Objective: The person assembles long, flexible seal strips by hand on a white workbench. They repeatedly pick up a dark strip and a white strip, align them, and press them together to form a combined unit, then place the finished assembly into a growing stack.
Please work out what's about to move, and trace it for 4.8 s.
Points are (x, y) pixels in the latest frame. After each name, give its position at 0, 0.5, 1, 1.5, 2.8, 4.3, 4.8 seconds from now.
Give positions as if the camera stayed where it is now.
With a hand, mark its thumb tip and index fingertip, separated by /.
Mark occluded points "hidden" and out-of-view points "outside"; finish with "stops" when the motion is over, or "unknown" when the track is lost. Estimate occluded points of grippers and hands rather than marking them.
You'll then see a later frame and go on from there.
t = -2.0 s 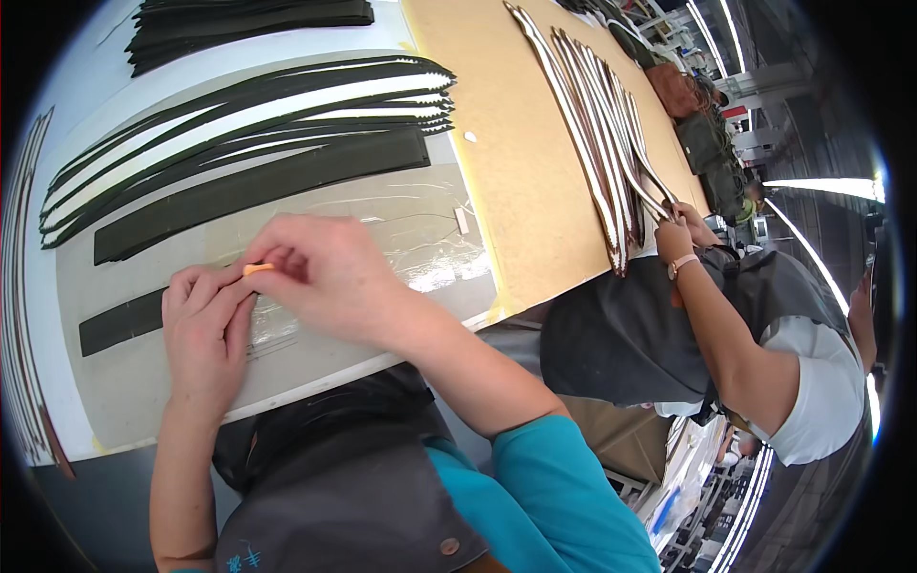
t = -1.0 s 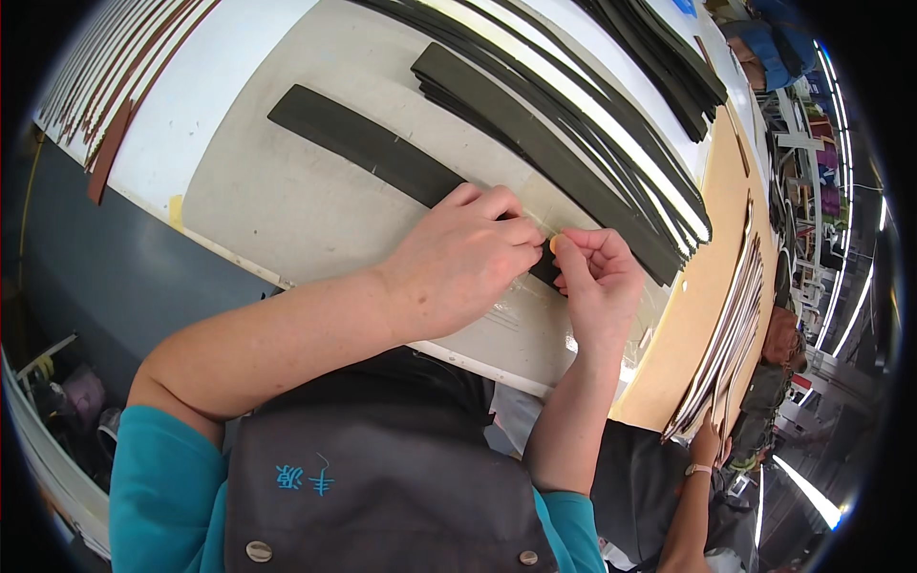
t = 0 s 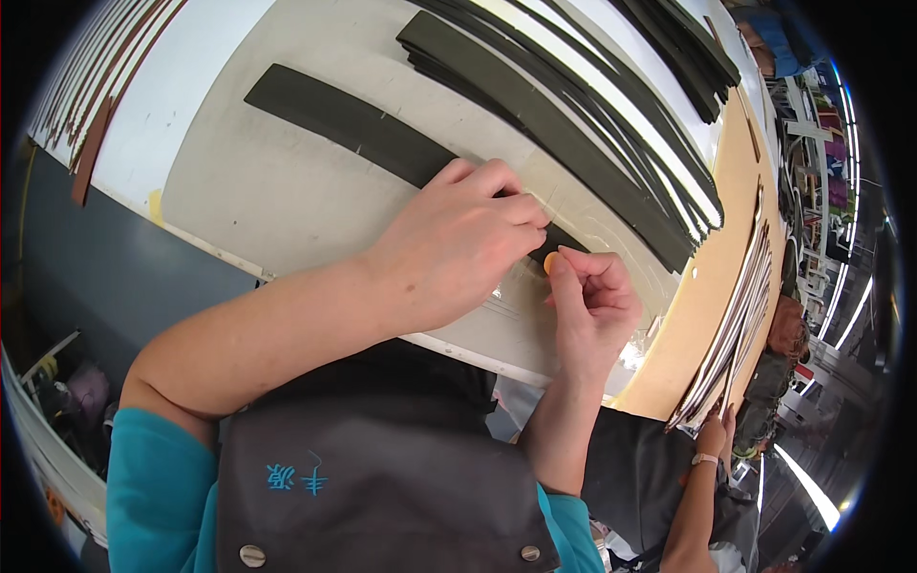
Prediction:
dark folded strap: (430, 168) (425, 167) (429, 167) (421, 166) (443, 171) (530, 187) (568, 158)
small orange marking chalk: (550, 262) (539, 260) (584, 244) (556, 224) (653, 334) hidden hidden
left hand: (504, 250)/(530, 239) (503, 250)/(530, 238) (509, 247)/(536, 236) (500, 252)/(532, 238) (512, 244)/(537, 235) (416, 132)/(421, 109) (467, 73)/(488, 36)
right hand: (554, 258)/(558, 257) (541, 256)/(546, 258) (591, 239)/(595, 238) (562, 217)/(564, 218) (659, 330)/(659, 329) (645, 277)/(653, 270) (677, 242)/(680, 233)

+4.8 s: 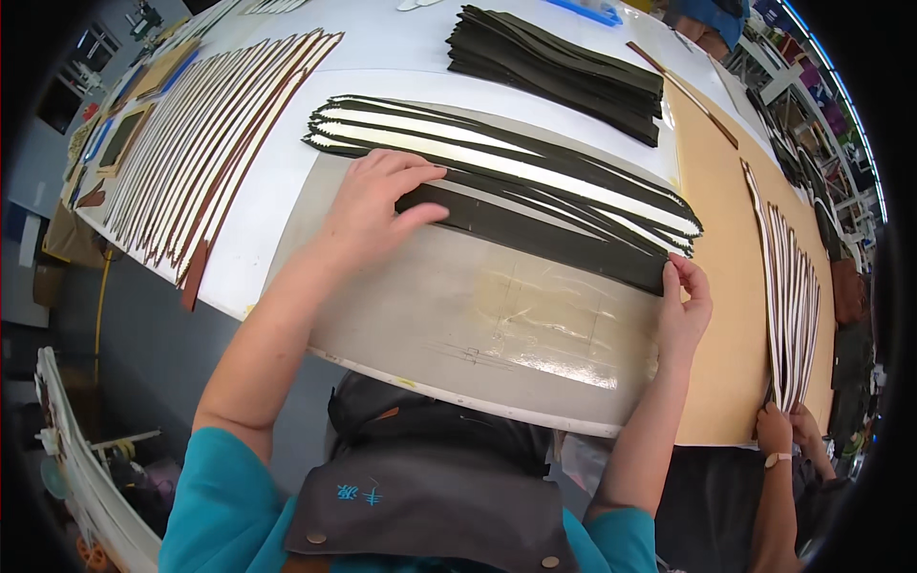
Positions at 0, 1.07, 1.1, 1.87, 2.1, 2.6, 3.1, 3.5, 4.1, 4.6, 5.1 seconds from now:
dark strap with white lining: hidden hidden hidden (501, 158) (495, 153) (518, 156) (445, 296) (474, 294) (501, 300) (494, 299) (493, 300)
left hand: (433, 204)/(438, 174) (495, 181)/(502, 154) (495, 182)/(504, 155) (516, 186)/(517, 166) (511, 178)/(488, 162) (458, 148)/(444, 149) (294, 243)/(300, 231) (424, 323)/(449, 295) (480, 338)/(504, 309) (540, 345)/(559, 329) (568, 341)/(580, 333)
right hand: (668, 267)/(670, 257) (671, 264)/(678, 247) (671, 264)/(677, 247) (578, 200)/(581, 168) (574, 202)/(589, 176) (627, 183)/(658, 185) (560, 336)/(571, 318) (594, 377)/(623, 338) (601, 384)/(632, 349) stops

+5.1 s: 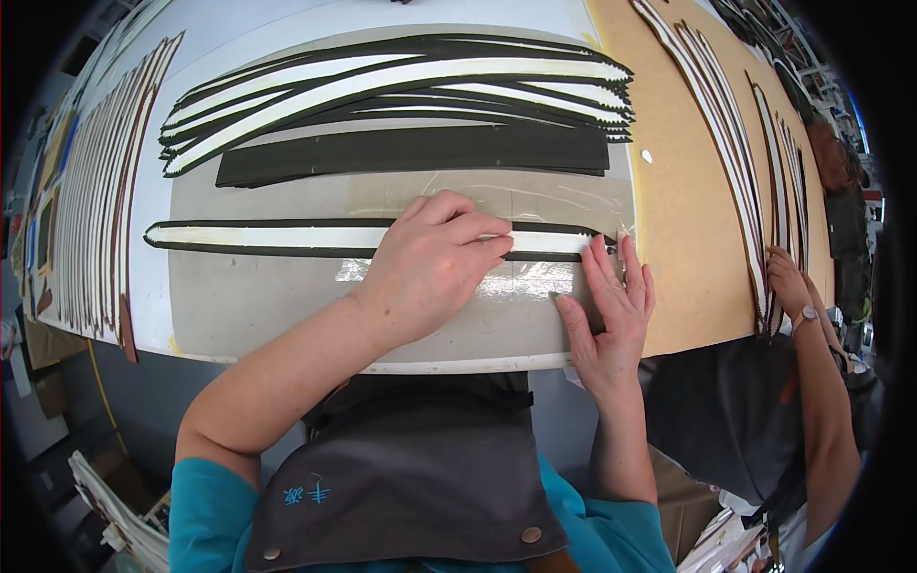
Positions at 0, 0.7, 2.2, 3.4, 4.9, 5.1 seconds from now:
dark strap with white lining: (384, 239) (374, 234) (334, 234) (322, 236) (319, 235) (322, 242)
left hand: (488, 262)/(501, 248) (479, 262)/(509, 244) (498, 268)/(506, 215) (419, 260)/(434, 230) (409, 260)/(413, 230) (419, 247)/(424, 218)
right hand: (560, 298)/(585, 249) (591, 255)/(608, 230) (519, 261)/(511, 231) (507, 277)/(504, 240) (510, 258)/(509, 223) (505, 245)/(507, 215)

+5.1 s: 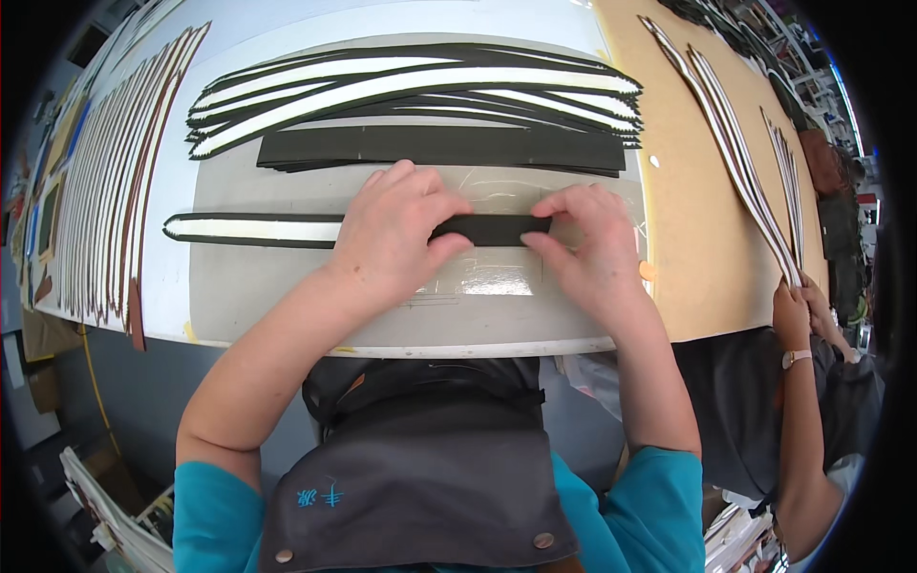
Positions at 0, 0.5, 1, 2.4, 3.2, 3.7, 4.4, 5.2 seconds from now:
dark strap with white lining: (361, 229) (364, 230) (367, 231) (357, 232) (331, 229) stops
small orange marking chalk: (646, 271) (646, 271) (646, 271) (646, 271) (543, 234) (465, 208) (488, 200) (468, 247)
left hand: (456, 239)/(463, 211) (442, 251)/(467, 216) (427, 252)/(458, 220) (422, 251)/(434, 232) (425, 256)/(448, 235) (431, 254)/(449, 234) stops
right hand: (535, 239)/(538, 211) (530, 283)/(532, 241) (523, 288)/(535, 236) (647, 251)/(655, 235) (561, 224)/(562, 218) (469, 194)/(476, 198) (487, 188)/(496, 187) (466, 234)/(474, 235)

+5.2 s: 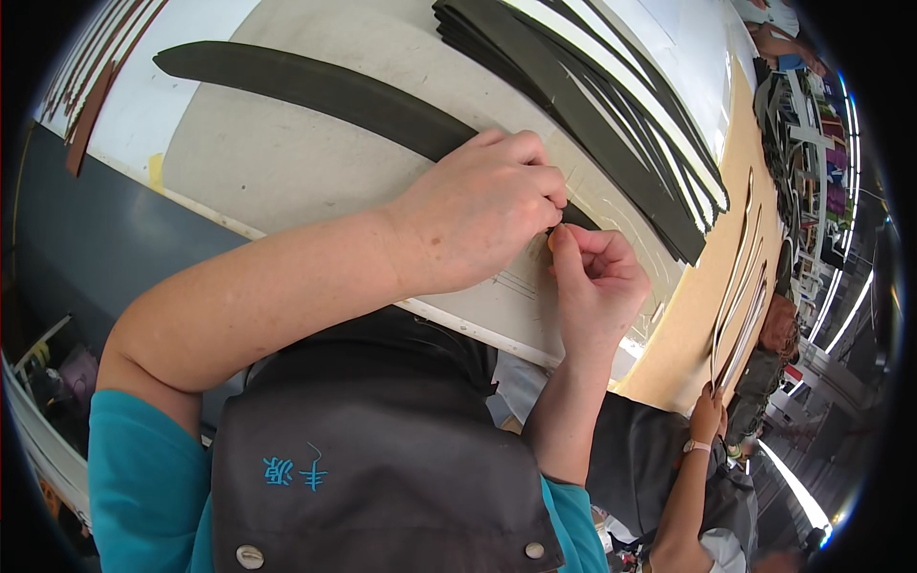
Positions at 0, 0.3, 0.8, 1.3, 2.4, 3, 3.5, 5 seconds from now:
dark strap with white lining: (408, 122) (414, 125) (446, 144) (843, 203) (531, 206) (532, 207) (518, 204) (470, 172)
small orange marking chalk: (553, 242) (591, 260) (618, 316) (639, 330) (639, 330) (639, 330) (639, 330) hidden
left hand: (520, 227)/(538, 220) (522, 229)/(544, 218) (527, 215)/(554, 191) unknown
right hand: (558, 228)/(563, 233) (601, 248)/(605, 251) (630, 319)/(633, 318) (594, 263)/(672, 193) (583, 317)/(629, 289) (583, 316)/(628, 289) (582, 317)/(626, 287) (609, 280)/(617, 256)

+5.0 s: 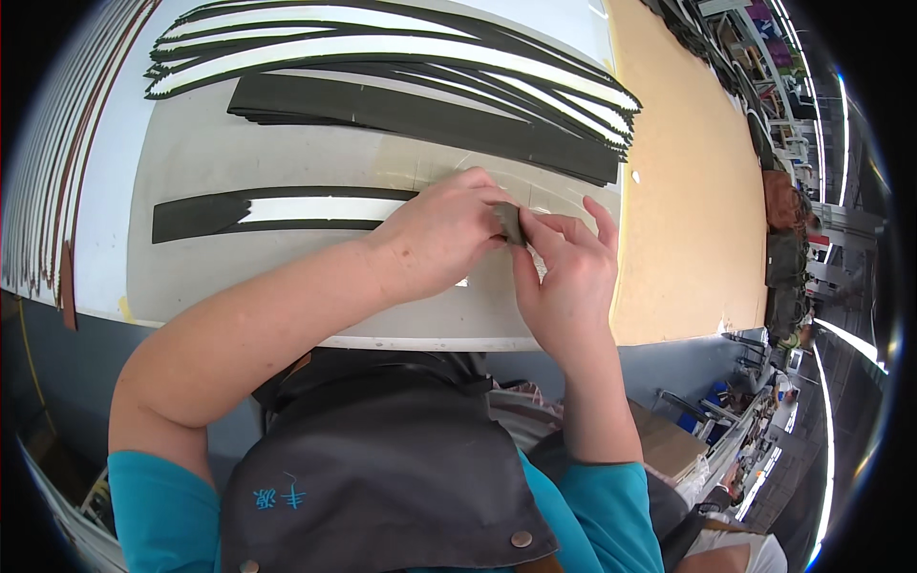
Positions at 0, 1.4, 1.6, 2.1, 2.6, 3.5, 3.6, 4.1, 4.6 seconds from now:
dark strap with white lining: (351, 208) (356, 208) (348, 207) (345, 208) (330, 207) (346, 196) (350, 201) (361, 200) (349, 200)
left hand: (498, 245)/(510, 232) (447, 240)/(468, 195) (424, 234)/(445, 210) (427, 235)/(446, 217) (393, 241)/(428, 215) (440, 222)/(446, 212) (432, 233)/(445, 225) (419, 238)/(442, 224) (402, 236)/(418, 203)
right hand: (529, 242)/(525, 215) (515, 257)/(516, 229) (515, 254)/(515, 227) (517, 255)/(517, 227) (484, 272)/(484, 219) (525, 241)/(533, 227) (518, 252)/(523, 237) (510, 271)/(513, 248) (513, 269)/(513, 249)

